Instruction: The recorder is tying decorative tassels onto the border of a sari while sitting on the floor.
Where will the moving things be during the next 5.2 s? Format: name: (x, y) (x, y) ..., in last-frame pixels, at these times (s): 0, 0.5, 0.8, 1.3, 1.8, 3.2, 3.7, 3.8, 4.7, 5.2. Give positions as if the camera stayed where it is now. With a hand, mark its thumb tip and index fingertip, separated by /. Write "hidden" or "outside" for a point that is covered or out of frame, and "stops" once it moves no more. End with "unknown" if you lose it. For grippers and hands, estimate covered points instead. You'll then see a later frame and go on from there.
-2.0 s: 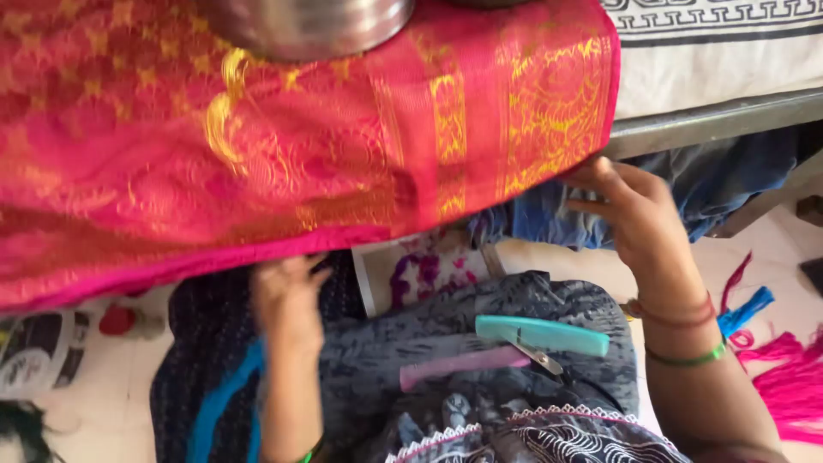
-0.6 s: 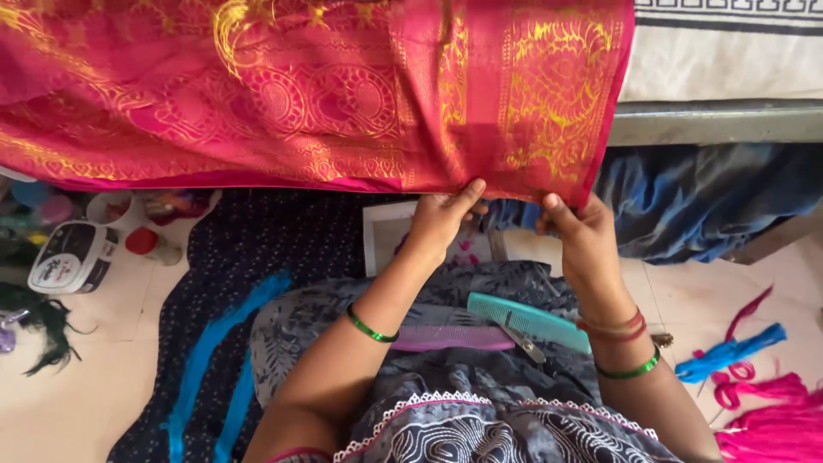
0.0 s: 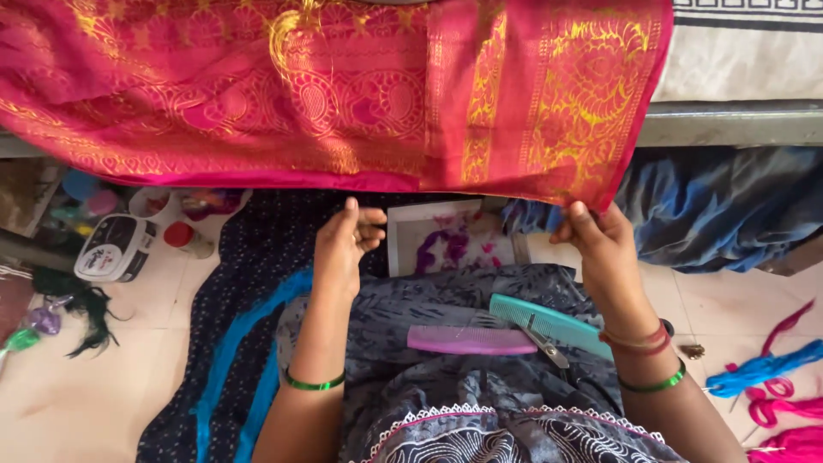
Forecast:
pink and gold sari: (354, 90) (388, 127) stops
teal comb: (550, 323) (542, 298) (544, 307) (548, 308) (533, 318) (541, 316) stops
blue and grey patterned cloth: (701, 208) (701, 208) (701, 208) (701, 208) (724, 204) (687, 198) (691, 197) (689, 201) (679, 190) (698, 205)
left hand: (350, 203)/(375, 214) (367, 269)/(382, 278) (406, 283)/(413, 293) (480, 241)/(483, 247) (499, 216)/(498, 214) (361, 304)/(361, 300) (361, 298)/(359, 295) (360, 297)/(358, 294) (359, 299)/(358, 297) (356, 304)/(356, 301)
right hand: (574, 207)/(565, 207) (587, 313)/(582, 316) (583, 326)/(583, 319) (577, 315)/(582, 295) (550, 333)/(559, 314) (578, 189)/(564, 182) (571, 139)/(545, 133) (564, 147)/(542, 141) (596, 230)/(594, 227) (544, 205)/(554, 189)

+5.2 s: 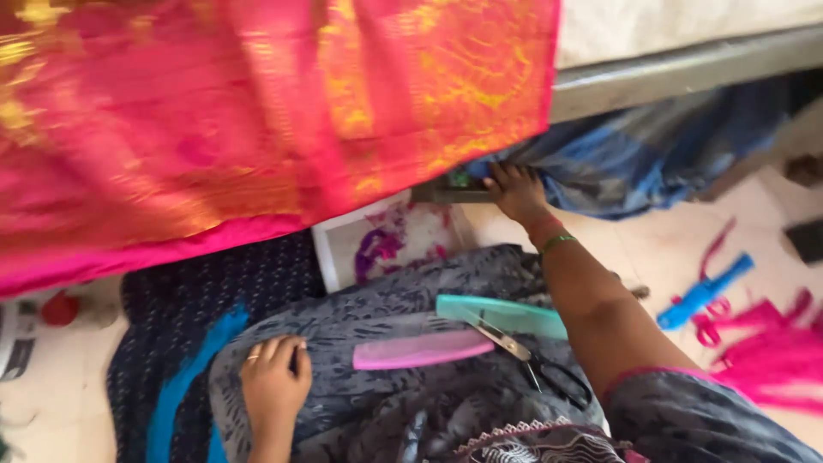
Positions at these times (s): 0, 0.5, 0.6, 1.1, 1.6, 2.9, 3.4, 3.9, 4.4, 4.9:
pink and gold sari: (244, 122) (244, 122) (244, 122) (244, 122) (244, 122) (244, 122) (244, 122) (233, 96) (229, 105) (263, 93)
pink comb: (422, 349) (422, 349) (422, 349) (422, 349) (422, 349) (380, 266) (454, 318) (510, 342) stops
teal comb: (503, 315) (503, 315) (503, 315) (503, 315) (509, 290) (518, 346) (555, 367) (534, 356) stops
black-handled scissors: (527, 356) (527, 356) (527, 356) (527, 356) (527, 356) (516, 333) (522, 349) (527, 365) stops
blue and grey patterned cloth: (637, 154) (643, 126) (641, 124) (630, 137) (600, 153) stops
left hand: (302, 348)/(301, 343) (306, 332)/(303, 331) (305, 334)/(303, 332) (309, 335)/(306, 335) (321, 322)/(318, 322) (364, 278)/(348, 271) (444, 331)/(417, 323) (317, 214)/(330, 215) (311, 226)/(315, 225) (371, 205)/(395, 207)
right hand: (485, 182)/(492, 163) (597, 170)/(608, 156) (602, 155)/(611, 155) (595, 186)/(618, 164) (528, 289)/(531, 264) (537, 358)/(535, 341) (495, 330)/(488, 299) (536, 260)/(534, 224) (528, 172)/(511, 174) (567, 166)/(549, 171)

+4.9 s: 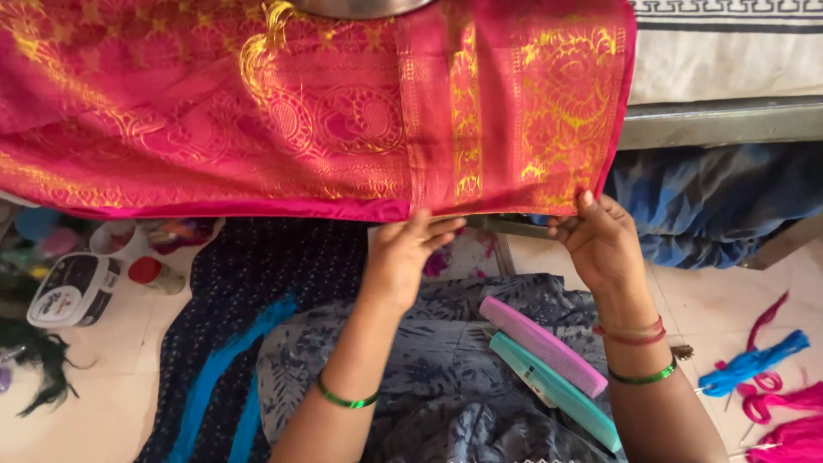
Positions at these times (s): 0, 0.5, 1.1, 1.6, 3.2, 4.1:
pink and gold sari: (328, 109) (310, 125) (320, 122) (314, 124) (470, 151) (470, 151)
blue thread bundle with needle: (756, 361) (756, 361) (756, 361) (756, 361) (756, 361) (788, 254)
left hand: (415, 208)/(436, 213) (468, 210)/(485, 224) (407, 216)/(411, 223) (265, 214)/(278, 223) (385, 288)/(392, 286) (508, 296)/(513, 293)
right hand: (591, 194)/(574, 198) (547, 212)/(524, 206) (518, 203)/(504, 195) (526, 198)/(519, 197) (727, 347)/(725, 348) (733, 299)/(738, 287)

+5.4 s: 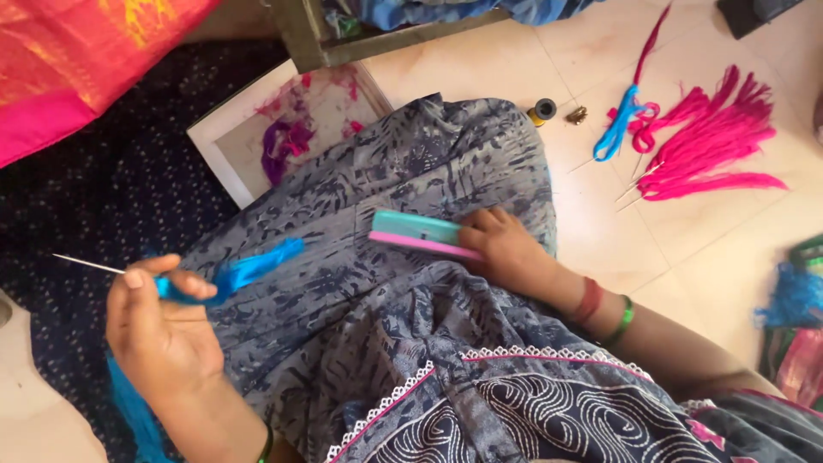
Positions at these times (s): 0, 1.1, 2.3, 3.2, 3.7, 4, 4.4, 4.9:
pink comb: (431, 246) (609, 199) (523, 201) (548, 182) (568, 169) (500, 212) (521, 168) (419, 301)
teal comb: (431, 230) (365, 261) stops
blue thread bundle with needle: (231, 275) (522, 192) (475, 211) (466, 214) (479, 211) (466, 216) (268, 235) (348, 268)
left hand: (126, 274)/(168, 270) (437, 180)/(451, 180) (386, 242)/(392, 257) (389, 260)/(396, 269) (386, 258)/(394, 269) (378, 255)/(387, 267) (194, 244)/(207, 241) (391, 267)/(379, 239)
right hand: (469, 263)/(458, 238) (611, 220)/(605, 213) (577, 217)/(575, 209) (566, 218)/(568, 209) (580, 203)/(585, 196) (549, 229)/(545, 212) (560, 200)/(557, 188) (384, 254)/(368, 242)

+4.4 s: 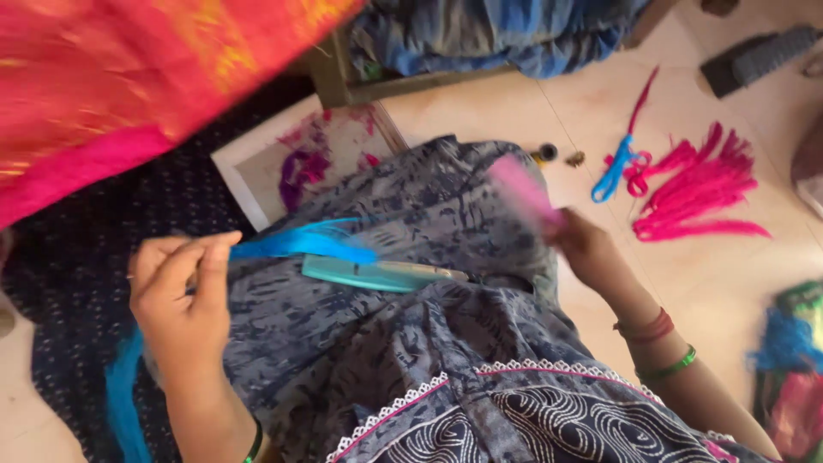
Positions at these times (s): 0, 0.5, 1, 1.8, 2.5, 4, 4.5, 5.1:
pink and gold sari: (129, 77) (129, 77) (129, 77) (152, 81) (141, 81) (150, 57) (142, 53) (134, 64)
pink comb: (527, 197) (443, 303) stops
blue thread bundle with needle: (298, 243) (396, 259) (574, 137) (488, 182) hidden (431, 132) (472, 182) (498, 215)
left hand: (230, 246)/(241, 245) (416, 276)/(405, 249) (383, 218)/(378, 213) (464, 164)/(467, 145) (448, 168)/(453, 154) (422, 107)/(456, 98) (425, 117)/(453, 115) (430, 152)/(435, 130)
right hand: (563, 227)/(560, 216) (413, 261)/(399, 250) outside (486, 153)/(486, 147) (469, 161)/(473, 144) outside unknown

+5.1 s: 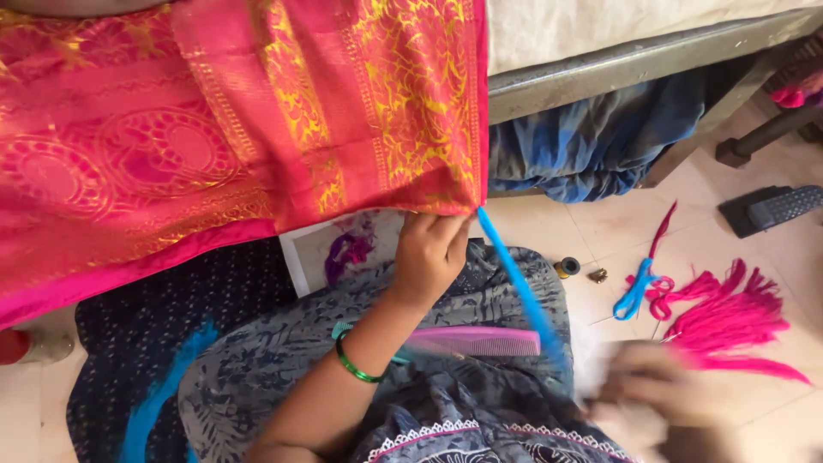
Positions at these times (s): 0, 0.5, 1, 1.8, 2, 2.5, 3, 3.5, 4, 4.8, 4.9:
pink and gold sari: (231, 135) (230, 133) (237, 153) (253, 158) (238, 140) (236, 130) (230, 128) (236, 125) (243, 119) (225, 135) (221, 137)
pink comb: (475, 341) (475, 341) (475, 341) (533, 220) (543, 219) (552, 196) (544, 219) (459, 340) (459, 349) stops
blue thread bundle with needle: (521, 283) (467, 226) (460, 245) (462, 201) (464, 205) (449, 226) (458, 207) (461, 230) (469, 248) (464, 245) (461, 244)
left hand: (472, 222)/(477, 205) (468, 214)/(481, 214) (466, 201)/(465, 200) (470, 173)/(480, 179) (468, 177)/(477, 185) (470, 177)/(478, 186) (467, 177)/(475, 192) (471, 197)/(480, 203) (476, 215)/(472, 205) (472, 200)/(475, 200) (471, 203)/(473, 202)
right hand: (624, 369)/(600, 363) (495, 204)/(476, 204) (472, 218)/(474, 218) (531, 237)/(507, 219) (537, 220)/(516, 210) (540, 220)/(511, 212) (536, 221)/(513, 214) (492, 327)/(465, 307) (484, 200)/(470, 201) (473, 214)/(465, 209) (471, 216)/(465, 203)

